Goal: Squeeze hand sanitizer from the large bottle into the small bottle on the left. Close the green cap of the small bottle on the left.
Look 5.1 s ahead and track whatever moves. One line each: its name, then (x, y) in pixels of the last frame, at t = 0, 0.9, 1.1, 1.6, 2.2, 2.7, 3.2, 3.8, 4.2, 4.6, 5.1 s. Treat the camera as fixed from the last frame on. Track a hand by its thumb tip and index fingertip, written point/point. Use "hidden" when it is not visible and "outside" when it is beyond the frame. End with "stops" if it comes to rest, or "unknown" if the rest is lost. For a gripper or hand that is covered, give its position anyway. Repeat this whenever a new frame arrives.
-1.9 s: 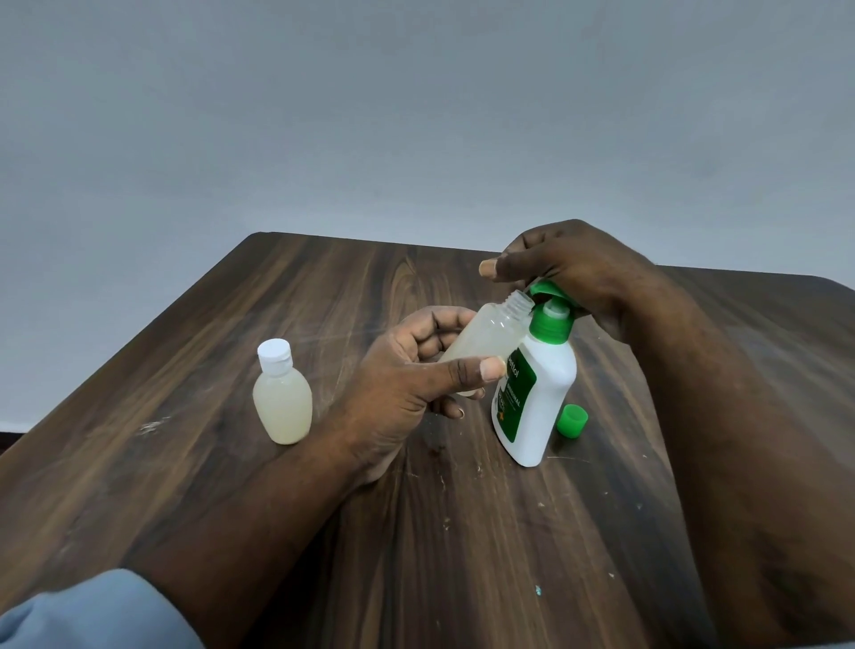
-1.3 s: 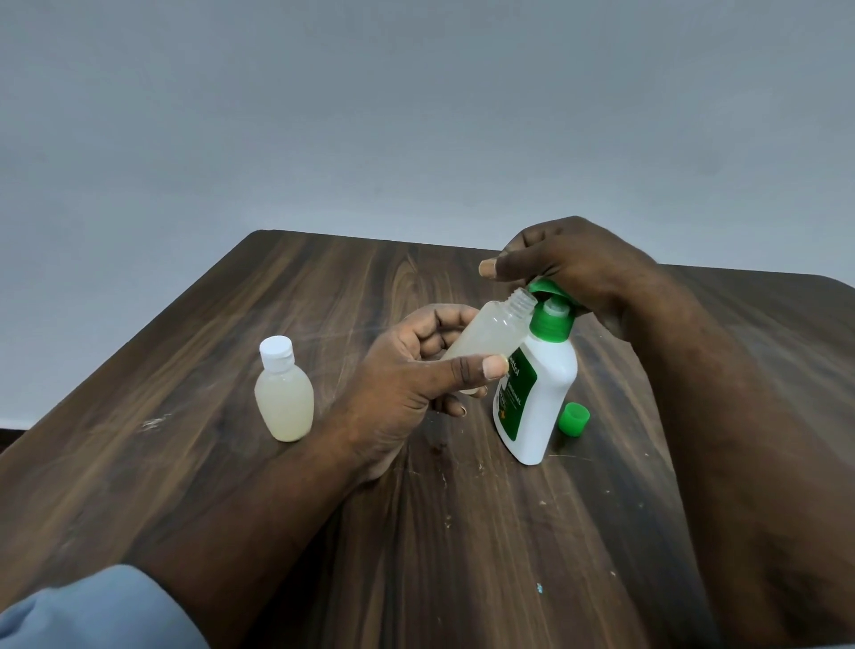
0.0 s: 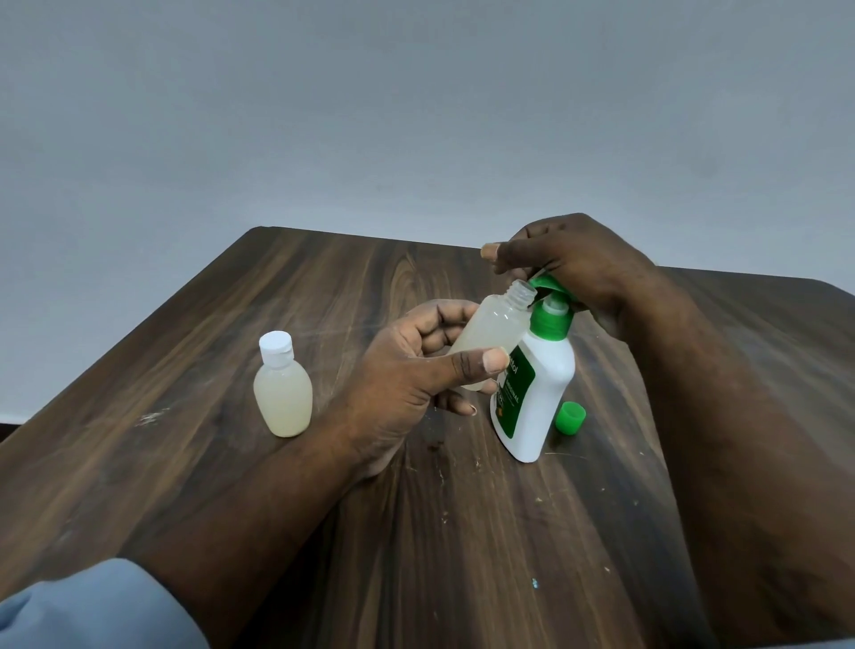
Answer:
small clear bottle: (490, 333) (481, 353) (486, 357) (471, 356) (433, 512) (403, 578) (392, 597) (393, 600) (394, 583) (393, 587) (399, 568)
green bottle cap: (570, 418) (570, 418) (570, 418) (570, 418) (591, 449) (523, 463) (405, 487) (405, 513) stops
white and green pump bottle: (533, 380) (581, 388) (566, 389) (554, 401) stops
left hand: (494, 359)/(486, 315) (496, 371)/(472, 328) (506, 373)/(477, 335) (489, 376)/(464, 326) (465, 537)/(437, 469) (435, 612)/(400, 534) outside/(399, 527) outside/(400, 512) (431, 613)/(398, 500) (437, 635)/(401, 503) (432, 604)/(397, 502)
right hand: (486, 251)/(498, 270) (537, 194)/(533, 251) (495, 221)/(510, 262) (566, 253)/(565, 296) (564, 462)/(579, 450) (514, 502)/(510, 505) (401, 504)/(384, 470) (401, 528)/(388, 495) (366, 539)/(400, 496) (394, 532)/(379, 485) (400, 533)/(400, 484)

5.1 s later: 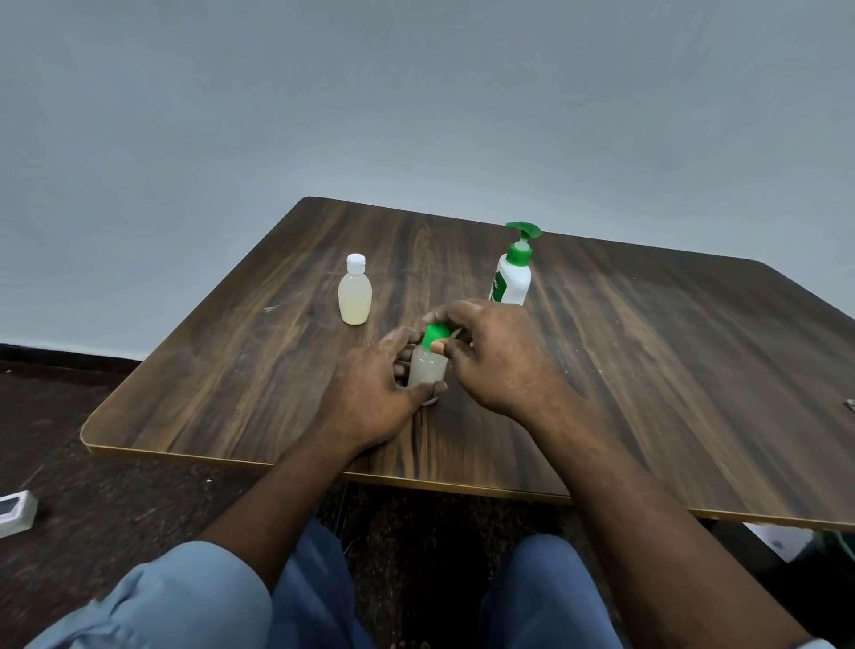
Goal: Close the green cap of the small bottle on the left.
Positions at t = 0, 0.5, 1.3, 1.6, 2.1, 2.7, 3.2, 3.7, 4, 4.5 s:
small clear bottle: (427, 369) (426, 370) (426, 369) (426, 369) (424, 370) (425, 369) (422, 369) (425, 357) (420, 341) (405, 303)
green bottle cap: (436, 335) (431, 337) (434, 333) (435, 334) (433, 334) (433, 334) (431, 334) (431, 331) (425, 310) (411, 275)
left hand: (444, 383)/(427, 340) (447, 385)/(430, 342) (445, 383)/(431, 339) (445, 382)/(428, 337) (440, 382)/(428, 338) (443, 380)/(426, 335) (427, 382)/(426, 337) (420, 377)/(421, 335) (365, 348)/(351, 321) (373, 307)/(348, 270)
right hand: (432, 339)/(432, 320) (423, 326)/(433, 325) (411, 331)/(436, 328) (426, 341)/(426, 321) (416, 342)/(440, 332) (424, 340)/(426, 318) (424, 339)/(431, 329) (404, 363)/(421, 327) (394, 340)/(420, 314) (386, 304)/(404, 276)

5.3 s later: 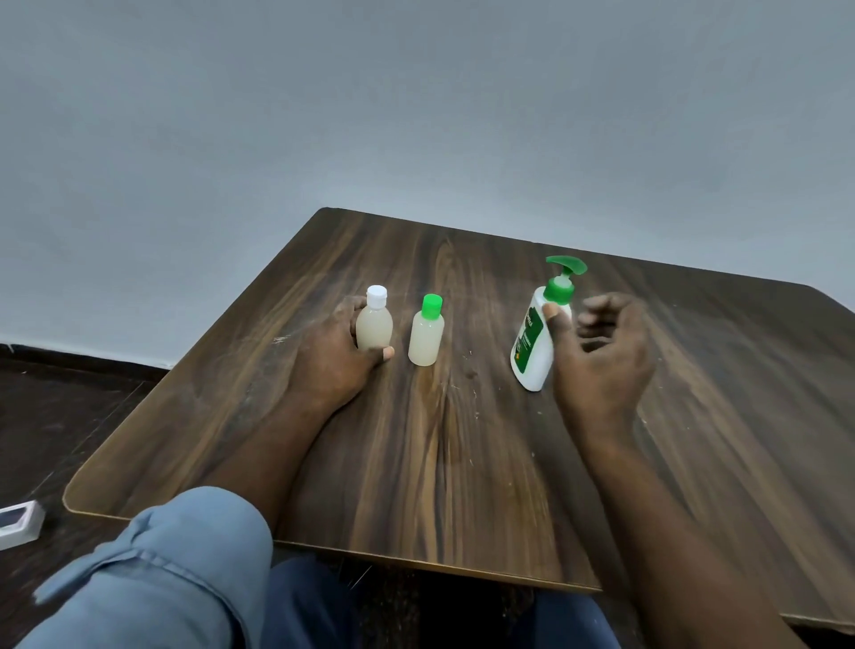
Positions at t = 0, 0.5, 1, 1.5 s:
white and green pump bottle: (540, 333) (500, 328) (491, 329) (492, 330)
right hand: (551, 306)/(587, 305) (479, 342)/(503, 313) (472, 363)/(489, 319) (477, 371)/(497, 320)

